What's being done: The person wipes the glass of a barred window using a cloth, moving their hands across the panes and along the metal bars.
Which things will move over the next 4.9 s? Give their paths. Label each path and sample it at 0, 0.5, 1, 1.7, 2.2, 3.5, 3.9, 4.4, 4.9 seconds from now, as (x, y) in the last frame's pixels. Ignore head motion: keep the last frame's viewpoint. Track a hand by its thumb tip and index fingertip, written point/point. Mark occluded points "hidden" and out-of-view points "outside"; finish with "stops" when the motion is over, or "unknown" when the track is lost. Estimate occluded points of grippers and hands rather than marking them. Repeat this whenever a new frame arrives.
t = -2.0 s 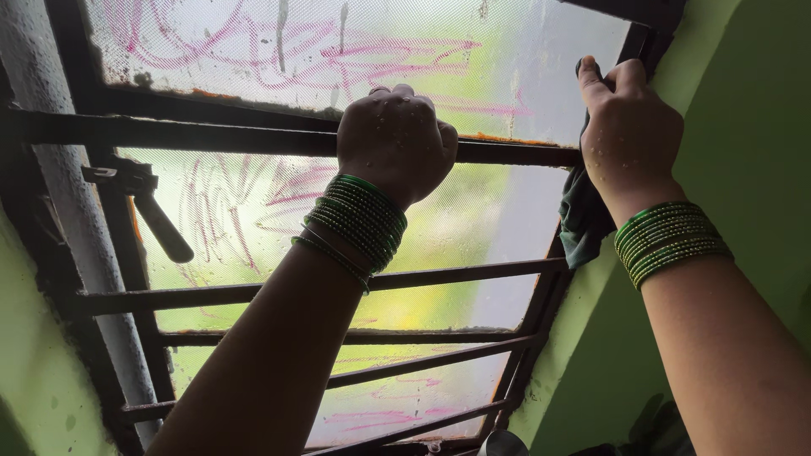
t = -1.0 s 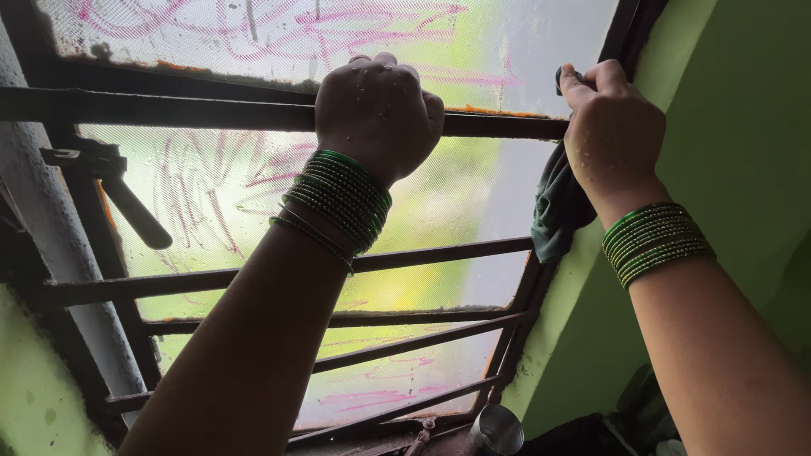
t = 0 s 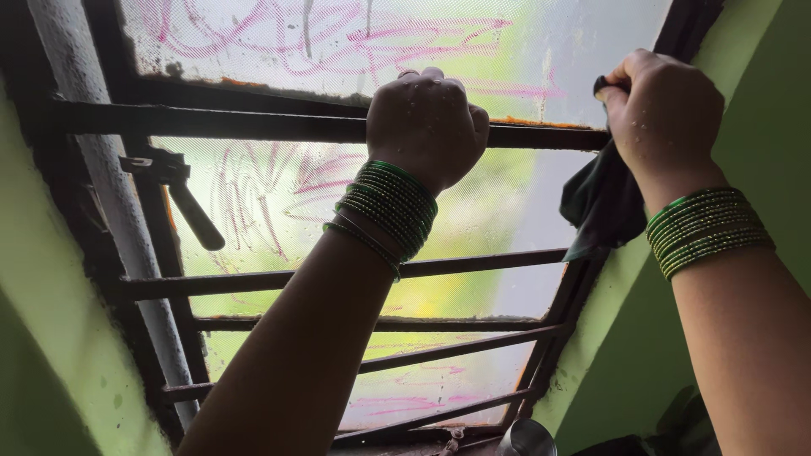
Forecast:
dark green cloth: (604, 199) (597, 204) (616, 207) (626, 200) (600, 195) (583, 206) (620, 193) (609, 201) (590, 207)
right hand: (605, 88)/(617, 86) (595, 107)/(605, 102) (602, 102)/(614, 104) (617, 91)/(628, 97) (607, 77)/(616, 83) (584, 108)/(592, 106) (614, 80)/(625, 82) (603, 95)/(616, 97) (585, 103)/(595, 103)

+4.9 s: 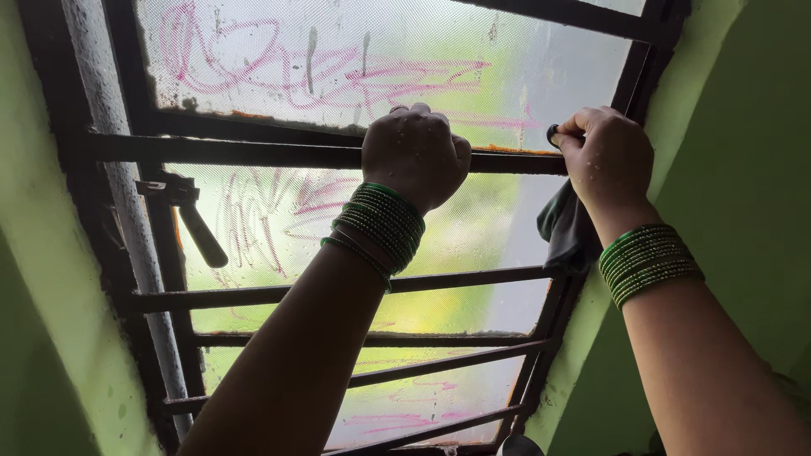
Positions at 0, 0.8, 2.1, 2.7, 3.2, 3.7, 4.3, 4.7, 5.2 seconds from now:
dark green cloth: (568, 225) (583, 223) (552, 215) (554, 200) (549, 212) (535, 207) (543, 216) (543, 208) (550, 223)
right hand: (559, 132)/(567, 133) (576, 137)/(587, 136) (534, 112)/(550, 113) (531, 90)/(549, 94) (532, 118)/(546, 118) (519, 104)/(532, 105) (506, 108)/(520, 108) (535, 109)/(550, 113) (530, 99)/(538, 105)

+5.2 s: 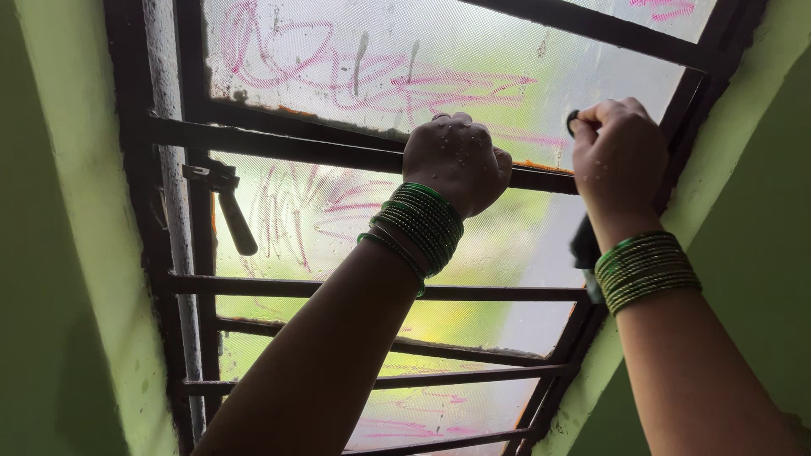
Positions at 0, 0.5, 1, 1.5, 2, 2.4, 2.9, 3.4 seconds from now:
dark green cloth: (585, 246) (594, 240) (583, 240) (622, 227) (597, 226) (616, 229) (617, 226) (570, 238)
right hand: (576, 118)/(585, 125) (612, 112)/(621, 116) (589, 121)/(593, 123) (628, 102)/(637, 107) (609, 115)/(618, 112) (621, 115)/(628, 118) (630, 116)/(642, 117) (561, 110)/(565, 110)

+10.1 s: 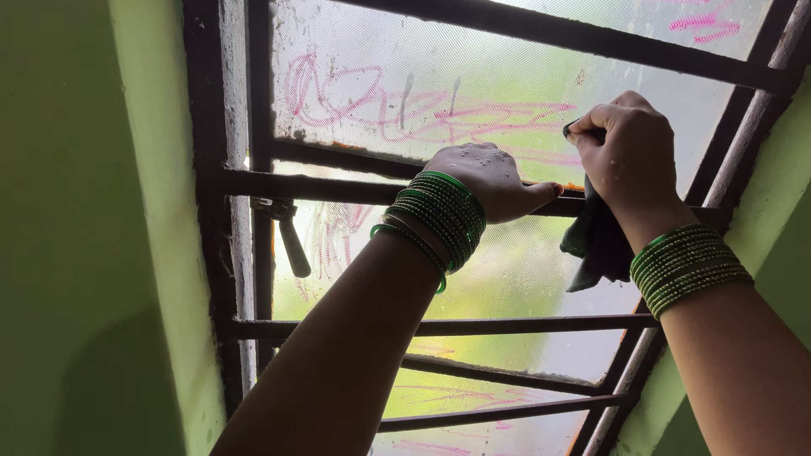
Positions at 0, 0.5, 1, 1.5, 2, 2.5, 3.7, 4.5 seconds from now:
dark green cloth: (598, 238) (600, 219) (601, 235) (608, 249) (604, 244) (611, 251) (602, 239) (646, 238)
right hand: (570, 133)/(578, 128) (581, 94)/(589, 95) (580, 126)/(579, 116) (576, 158)/(577, 120) (595, 136)/(578, 87) (612, 147)/(571, 108) (592, 124)/(577, 65) (688, 147)/(720, 87)

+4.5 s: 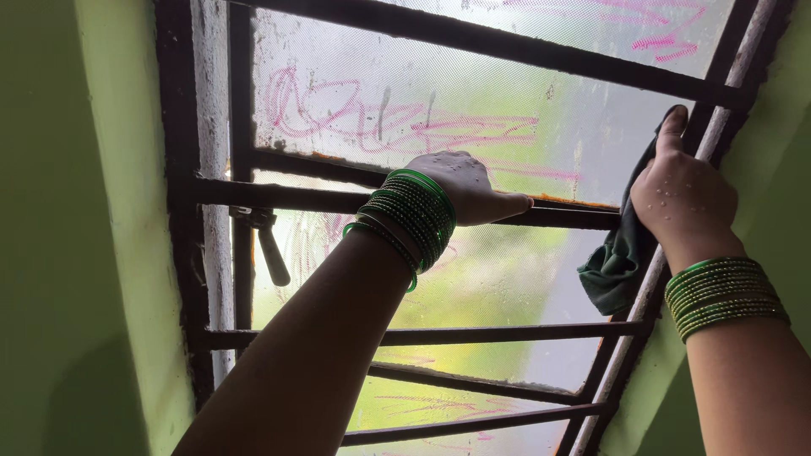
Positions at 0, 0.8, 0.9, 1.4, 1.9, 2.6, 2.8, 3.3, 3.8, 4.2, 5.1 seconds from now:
dark green cloth: (621, 247) (622, 247) (635, 241) (631, 254) (625, 271) (620, 273) (625, 268) (626, 273) (623, 273) (624, 272) (615, 268)
right hand: (656, 161)/(684, 105) (647, 147)/(646, 80) (665, 139)/(671, 77) (671, 169)/(701, 108) (661, 189)/(673, 153) (647, 200)/(648, 212) (649, 192)/(653, 196) (613, 183)/(625, 176) (621, 177)/(634, 175) (610, 166)/(621, 167) (591, 164)/(596, 163)

